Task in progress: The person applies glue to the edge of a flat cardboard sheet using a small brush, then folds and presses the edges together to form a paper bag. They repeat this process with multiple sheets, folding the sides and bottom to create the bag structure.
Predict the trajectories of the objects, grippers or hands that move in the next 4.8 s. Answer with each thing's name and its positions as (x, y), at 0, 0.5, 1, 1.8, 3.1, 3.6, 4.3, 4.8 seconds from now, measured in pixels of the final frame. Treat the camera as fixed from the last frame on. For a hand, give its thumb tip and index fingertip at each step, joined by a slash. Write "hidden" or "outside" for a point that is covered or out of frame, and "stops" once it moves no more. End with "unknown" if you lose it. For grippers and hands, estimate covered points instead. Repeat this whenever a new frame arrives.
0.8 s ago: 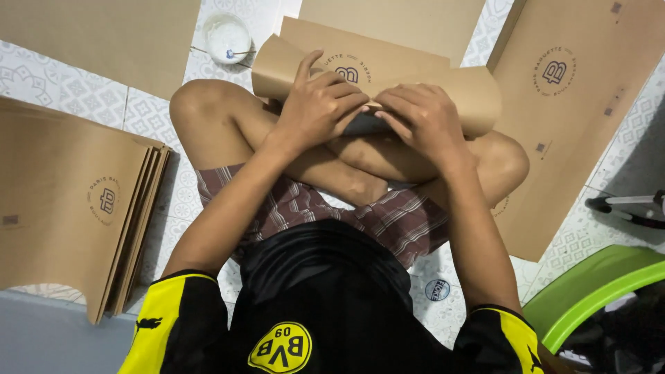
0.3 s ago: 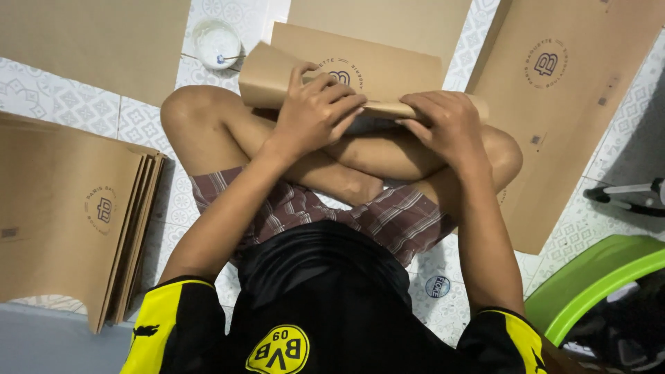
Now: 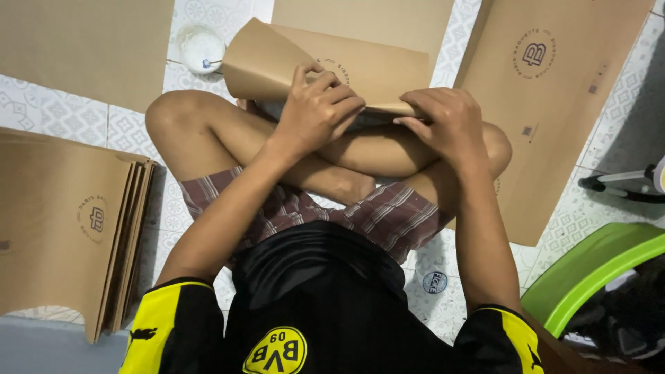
brown printed paper bag sheet: (348, 75) (362, 73) (373, 75) (378, 78) (369, 87) (352, 86) (343, 90) (343, 86)
left hand: (366, 104)/(360, 103) (388, 113)/(383, 104) (412, 118)/(407, 118) (434, 127)/(431, 116) (469, 135)/(469, 128) (361, 127)/(365, 122) (291, 114)/(295, 108) (240, 106)/(261, 101)
right hand: (395, 116)/(404, 101) (421, 123)/(434, 107) (430, 127)/(441, 112) (441, 128)/(453, 115) (440, 129)/(458, 111) (429, 132)/(435, 132) (445, 128)/(445, 132) (451, 131)/(448, 129)

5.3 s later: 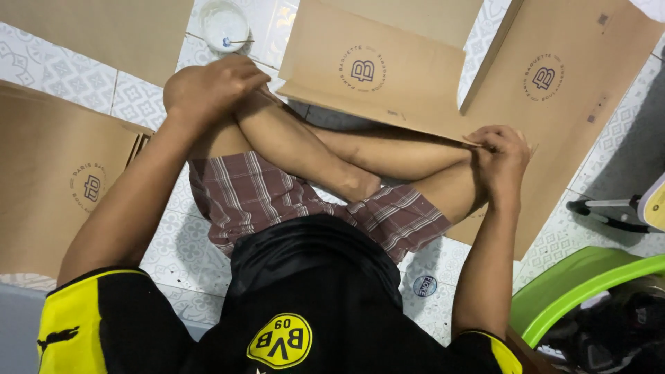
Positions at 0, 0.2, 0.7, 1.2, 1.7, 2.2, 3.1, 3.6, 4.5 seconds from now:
brown printed paper bag sheet: (372, 79) (376, 73) (391, 69) (393, 41) (394, 13) (399, 3) (389, 29) (377, 29) (339, 7)
left hand: (234, 82)/(257, 82) (279, 80)/(281, 62) (306, 53)/(319, 48) outside (307, 74)/(324, 40) (302, 3)/(293, 2) (308, 74)/(306, 60) (314, 113)/(321, 93) outside/(201, 3)
right hand: (475, 142)/(468, 140) (469, 130)/(468, 127) (483, 81)/(481, 80) outside (445, 111)/(448, 94) (474, 44)/(480, 45) (411, 81)/(412, 64) (390, 86)/(389, 71) (329, 65)/(332, 35)

